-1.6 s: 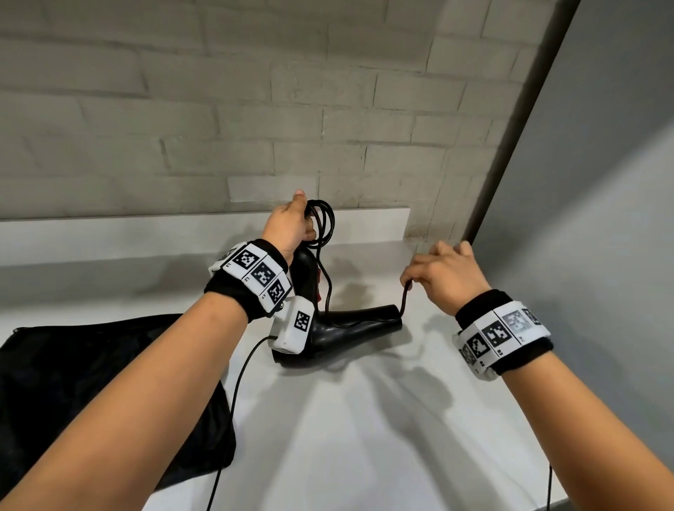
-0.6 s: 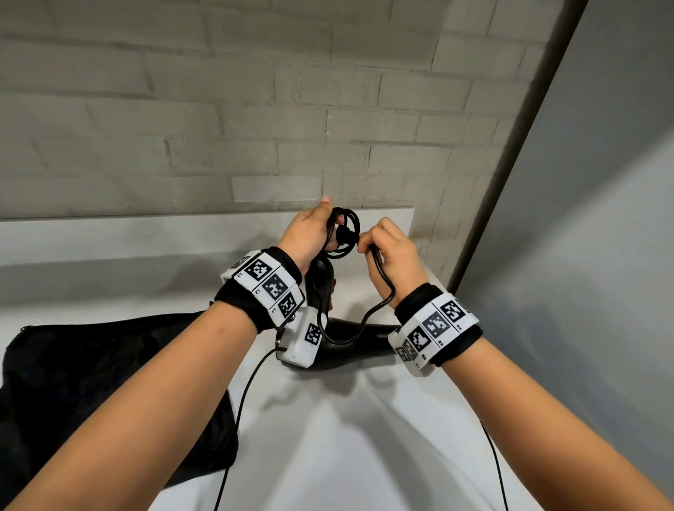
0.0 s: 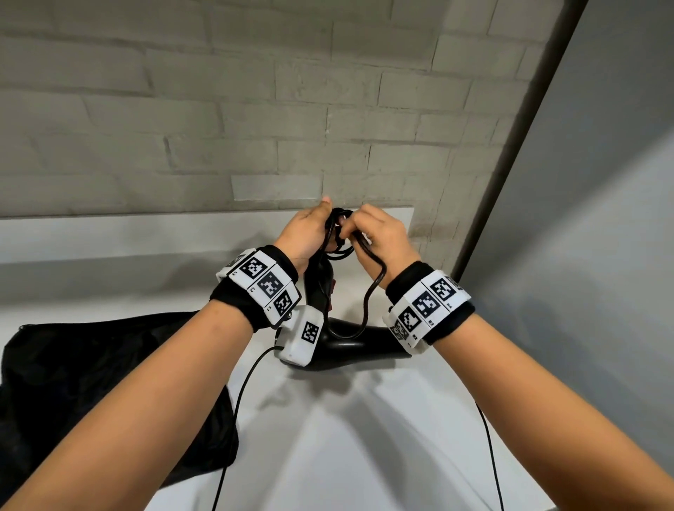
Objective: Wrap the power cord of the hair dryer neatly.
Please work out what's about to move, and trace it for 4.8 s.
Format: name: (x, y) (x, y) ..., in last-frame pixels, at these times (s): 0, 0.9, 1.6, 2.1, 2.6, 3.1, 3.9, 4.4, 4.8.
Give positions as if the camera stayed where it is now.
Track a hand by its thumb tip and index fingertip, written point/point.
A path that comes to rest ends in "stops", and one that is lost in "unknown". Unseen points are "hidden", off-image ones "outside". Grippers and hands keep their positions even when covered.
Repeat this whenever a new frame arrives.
left hand: (327, 195)/(339, 223) (336, 198)/(347, 227) (342, 197)/(347, 230) (341, 210)/(337, 230) (341, 211)/(339, 230) (359, 211)/(361, 227) (358, 208)/(342, 227) (331, 206)/(326, 219) (342, 202)/(343, 216)
right hand: (358, 230)/(347, 233) (360, 252)/(362, 249) (358, 260)/(344, 246) (378, 270)/(366, 267) (354, 271)/(344, 271) (375, 179)/(367, 183) (355, 256)/(355, 262) (428, 279)/(429, 282) (458, 313)/(460, 320)

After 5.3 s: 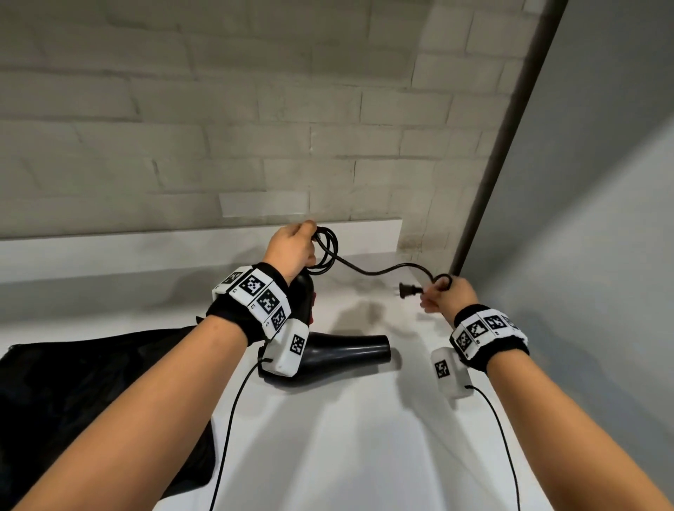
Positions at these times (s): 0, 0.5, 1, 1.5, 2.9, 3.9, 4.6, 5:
left hand: (311, 223)/(312, 236) (319, 220)/(321, 239) (335, 229)/(335, 247) (317, 218)/(325, 241) (329, 223)/(322, 238) (328, 229)/(337, 245) (317, 221)/(312, 239) (309, 218)/(307, 236)
right hand: (431, 293)/(430, 292) (353, 258)/(355, 266) (342, 250)/(341, 231) (402, 285)/(399, 296) (350, 267)/(344, 275) (352, 225)/(342, 228) (373, 264)/(375, 273) (410, 316)/(408, 322)

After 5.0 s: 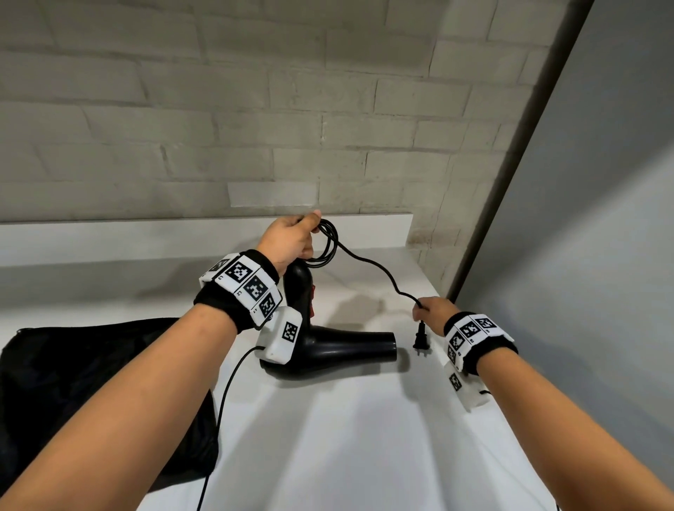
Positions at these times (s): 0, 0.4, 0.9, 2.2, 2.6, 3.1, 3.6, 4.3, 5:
black hair dryer with power cord: (315, 348) (318, 349) (327, 350) (325, 355) (325, 355) (326, 357) (325, 358) (320, 353) (317, 350)
left hand: (319, 210)/(315, 228) (325, 211)/(321, 231) (338, 214)/(332, 231) (334, 215)/(335, 237) (335, 213)/(335, 240) (343, 235)/(333, 238) (356, 232)/(363, 245) (341, 222)/(314, 235) (311, 218)/(313, 228)
right hand: (418, 313)/(416, 319) (412, 319)/(413, 325) (373, 239)/(383, 230) (406, 307)/(407, 311) (351, 263)/(336, 253) (372, 255)/(361, 265) (381, 195)/(374, 205) (335, 263)/(332, 266) (408, 299)/(402, 304)

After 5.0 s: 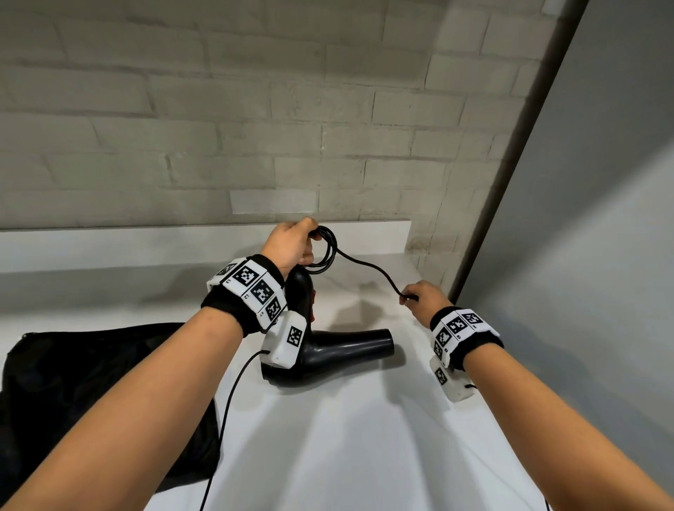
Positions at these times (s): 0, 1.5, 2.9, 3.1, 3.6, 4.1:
left hand: (312, 223)/(314, 233) (338, 226)/(337, 238) (338, 228)/(332, 242) (335, 235)/(330, 248) (333, 234)/(327, 241) (344, 242)/(340, 247)
right hand: (407, 303)/(401, 308) (339, 261)/(332, 232) (347, 278)/(331, 272) (364, 272)/(346, 276) (358, 281)/(358, 289) (355, 226)/(356, 240)

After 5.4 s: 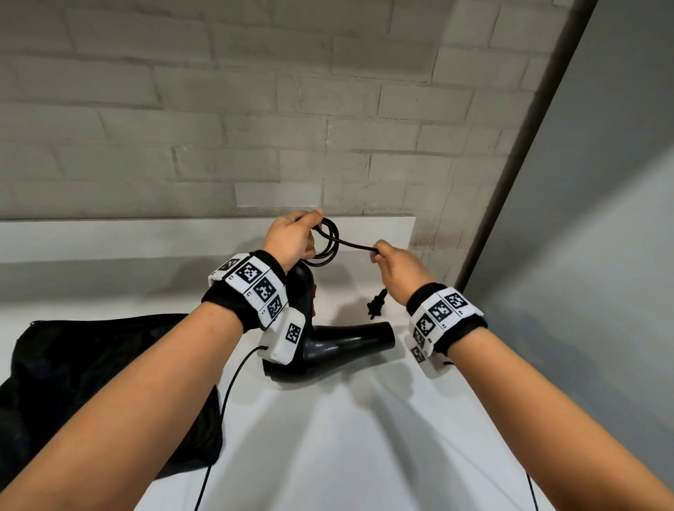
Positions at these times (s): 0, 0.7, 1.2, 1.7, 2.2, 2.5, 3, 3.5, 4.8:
left hand: (321, 210)/(318, 227) (321, 210)/(320, 224) (330, 216)/(330, 224) (334, 220)/(337, 225) (339, 216)/(335, 230) (341, 229)/(335, 229) (340, 231)/(333, 226) (355, 225)/(356, 237) (321, 215)/(311, 229)
right hand: (377, 254)/(370, 260) (377, 230)/(373, 227) (338, 245)/(331, 242) (340, 249)/(327, 223) (366, 268)/(365, 278) (365, 291)/(370, 297) (353, 249)/(346, 265) (369, 200)/(362, 213) (373, 273)/(368, 275)

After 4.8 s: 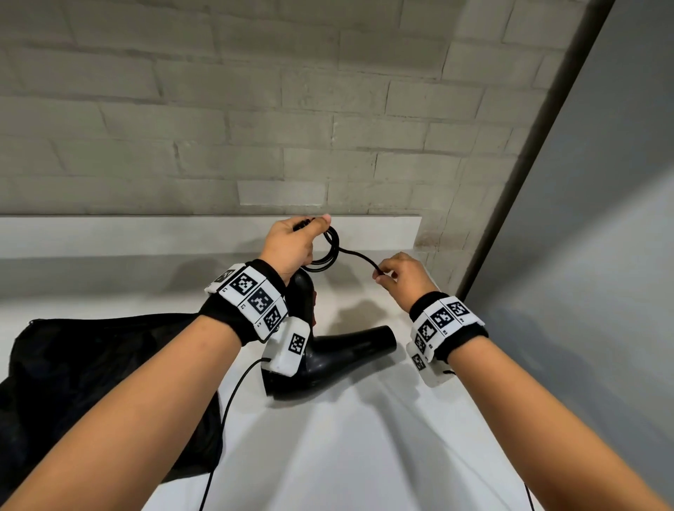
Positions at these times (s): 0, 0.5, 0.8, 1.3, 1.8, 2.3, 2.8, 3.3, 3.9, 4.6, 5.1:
black hair dryer with power cord: (319, 358) (322, 352) (323, 354) (329, 362) (325, 359) (331, 361) (330, 362) (331, 359) (325, 354) (329, 356) (333, 360)
left hand: (326, 217)/(316, 232) (324, 210)/(325, 223) (326, 209)/(329, 224) (346, 218)/(354, 233) (335, 213)/(334, 231) (354, 226)/(351, 240) (353, 238)/(360, 241) (364, 234)/(369, 231) (335, 215)/(334, 226) (337, 214)/(343, 217) (349, 223)/(358, 225)
right hand: (378, 276)/(373, 278) (374, 233)/(378, 239) (351, 241)/(352, 250) (350, 244)/(356, 224) (352, 275)/(358, 279) (350, 280)/(340, 270) (371, 250)/(360, 257) (382, 197)/(373, 205) (371, 270)/(359, 267) (360, 224)/(357, 221) (350, 242)/(358, 221)

